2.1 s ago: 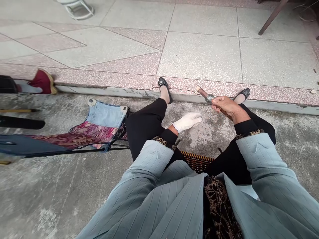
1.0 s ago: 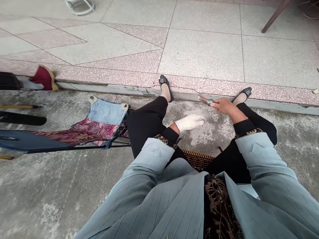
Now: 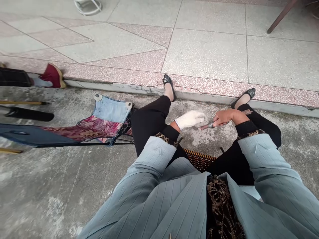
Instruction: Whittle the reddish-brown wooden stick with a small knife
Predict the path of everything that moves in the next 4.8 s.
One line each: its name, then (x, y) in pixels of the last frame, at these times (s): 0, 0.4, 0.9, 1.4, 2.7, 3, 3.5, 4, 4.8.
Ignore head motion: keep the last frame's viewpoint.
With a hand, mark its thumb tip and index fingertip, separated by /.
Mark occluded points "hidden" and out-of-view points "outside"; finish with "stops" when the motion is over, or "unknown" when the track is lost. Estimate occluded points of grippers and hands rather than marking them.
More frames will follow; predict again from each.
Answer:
reddish-brown knife tool with wire wrap: (210, 125) (212, 99) (211, 110) (212, 107) (211, 104) (210, 116) (212, 104) (211, 132) (214, 124)
curved brown wooden stick: hidden hidden (193, 127) hidden hidden hidden (195, 129) (191, 132) (190, 133)
left hand: (204, 120)/(204, 122) (206, 120)/(204, 123) (204, 115)/(203, 119) (206, 122)/(204, 125) (208, 119)/(206, 124) (205, 124)/(202, 127) (207, 119)/(205, 124) (206, 125)/(206, 126) (211, 118)/(211, 120)
right hand: (211, 127)/(218, 127) (212, 102)/(216, 107) (213, 114)/(216, 117) (212, 110)/(217, 112) (213, 106)/(216, 111) (210, 120)/(216, 121) (213, 106)/(217, 110) (215, 134)/(221, 133) (216, 128)/(223, 129)

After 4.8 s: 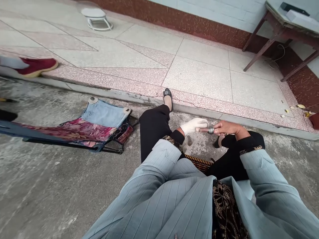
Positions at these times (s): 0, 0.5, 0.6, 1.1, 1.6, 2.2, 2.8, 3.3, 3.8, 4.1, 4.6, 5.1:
reddish-brown knife tool with wire wrap: (211, 130) (211, 115) (211, 118) (211, 103) (210, 107) (212, 101) (212, 112) (211, 105) (213, 100) (210, 116) (212, 103) (212, 107)
curved brown wooden stick: (189, 139) (200, 136) (196, 137) (195, 122) (199, 125) (198, 124) (196, 123) (196, 124) (195, 124) (194, 124) (197, 124) (200, 123)
left hand: (208, 126)/(207, 128) (210, 129)/(205, 131) (209, 129)/(204, 132) (209, 111)/(207, 116) (206, 119)/(204, 123) (208, 116)/(206, 121) (206, 110)/(205, 113) (209, 116)/(207, 120) (208, 114)/(205, 119) (207, 114)/(204, 118) (208, 120)/(206, 124) (208, 112)/(206, 117)
right hand: (213, 133)/(218, 135) (211, 117)/(214, 121) (211, 122)/(216, 124) (213, 105)/(215, 110) (210, 109)/(213, 112) (212, 103)/(215, 108) (215, 115)/(215, 118) (211, 108)/(213, 110) (214, 102)/(216, 107) (211, 119)/(213, 121) (211, 106)/(212, 109) (213, 110)/(214, 114)

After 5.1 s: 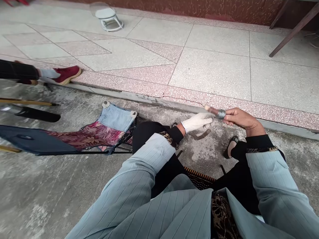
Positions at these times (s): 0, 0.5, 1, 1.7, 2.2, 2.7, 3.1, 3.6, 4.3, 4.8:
reddish-brown knife tool with wire wrap: (221, 114) (220, 110) (221, 122) (222, 127) (215, 115) (208, 120) (206, 133) (202, 134) (197, 137) (210, 148)
curved brown wooden stick: (205, 133) (201, 130) (203, 131) (204, 128) (204, 126) (204, 121) (205, 117) (205, 113) (220, 116) (216, 121)
left hand: (216, 121)/(213, 125) (216, 122)/(213, 128) (215, 126)/(213, 127) (205, 132)/(210, 133) (212, 124)/(215, 118) unknown
right hand: (221, 119)/(223, 123) (220, 114)/(223, 115) (223, 127)/(225, 129) (222, 129)/(226, 131) (215, 117)/(218, 123) (210, 120)/(207, 113) (211, 135)/(206, 130) (211, 119)/(215, 120) (216, 114)/(217, 108) (211, 116)/(210, 110)

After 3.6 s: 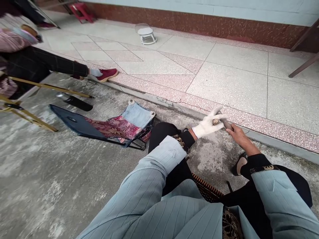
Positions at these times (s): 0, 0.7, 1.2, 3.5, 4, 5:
reddish-brown knife tool with wire wrap: (213, 144) (207, 145) (220, 160) stops
curved brown wooden stick: (219, 122) (236, 127) (231, 132) (235, 138) (232, 142) (229, 146)
left hand: (223, 125)/(226, 120) (223, 122)/(221, 128) (217, 117)/(218, 111) (224, 125)/(225, 127) (223, 131)/(223, 133) (222, 131)/(221, 132)
right hand: (225, 129)/(228, 131) (232, 124)/(234, 118) (227, 126)/(226, 120) (239, 144)/(231, 135) (235, 144)/(228, 142) (235, 150)/(228, 145)

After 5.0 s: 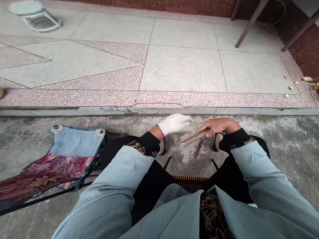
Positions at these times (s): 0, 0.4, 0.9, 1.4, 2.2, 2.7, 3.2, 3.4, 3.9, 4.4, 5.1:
curved brown wooden stick: (199, 135) (203, 111) (212, 112) (210, 117) (213, 127) (217, 110) (219, 109) (217, 108) (213, 107) (221, 102) (220, 101)
left hand: (189, 123)/(190, 124) (194, 130)/(193, 134) (195, 129)/(193, 132) (192, 121)/(193, 124) (201, 132)/(200, 134) (198, 114)/(200, 116) (198, 115)/(201, 106) (199, 109)/(200, 104) (198, 106)/(198, 108) (193, 110)/(195, 105) (191, 108)/(195, 106)
right hand: (206, 137)/(199, 135) (203, 116)/(199, 111) (208, 110)/(201, 104) (212, 119)/(208, 116) (214, 128)/(208, 126) (216, 107)/(210, 103) (220, 107)/(214, 103) (216, 105)/(211, 102) (214, 105)/(207, 97) (223, 96)/(218, 92) (220, 95)/(216, 90)

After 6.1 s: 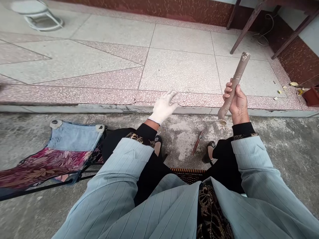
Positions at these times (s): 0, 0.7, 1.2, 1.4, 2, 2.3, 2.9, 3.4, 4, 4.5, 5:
curved brown wooden stick: (233, 90) (234, 89) (223, 91) (219, 91) (207, 97) (208, 98) (209, 99) (232, 97) (209, 100) (204, 100) (204, 111)
left hand: (178, 104)/(178, 94) (156, 89)/(163, 85) (168, 97)/(165, 88) (178, 97)/(176, 86) (195, 107)/(196, 107) (193, 106)/(198, 107) (191, 100)/(191, 101) (177, 99)/(180, 100) (178, 110)/(175, 108) (190, 114)/(192, 118) (197, 117)/(196, 120)
right hand: (236, 83)/(234, 79) (237, 83)/(236, 79) (226, 87)/(224, 83) (221, 86)/(218, 83) (207, 92)/(205, 91) (209, 94)/(206, 92) (210, 96)/(206, 93) (233, 87)/(231, 92) (209, 94)/(206, 92) (202, 103)/(201, 99) (203, 114)/(199, 113)

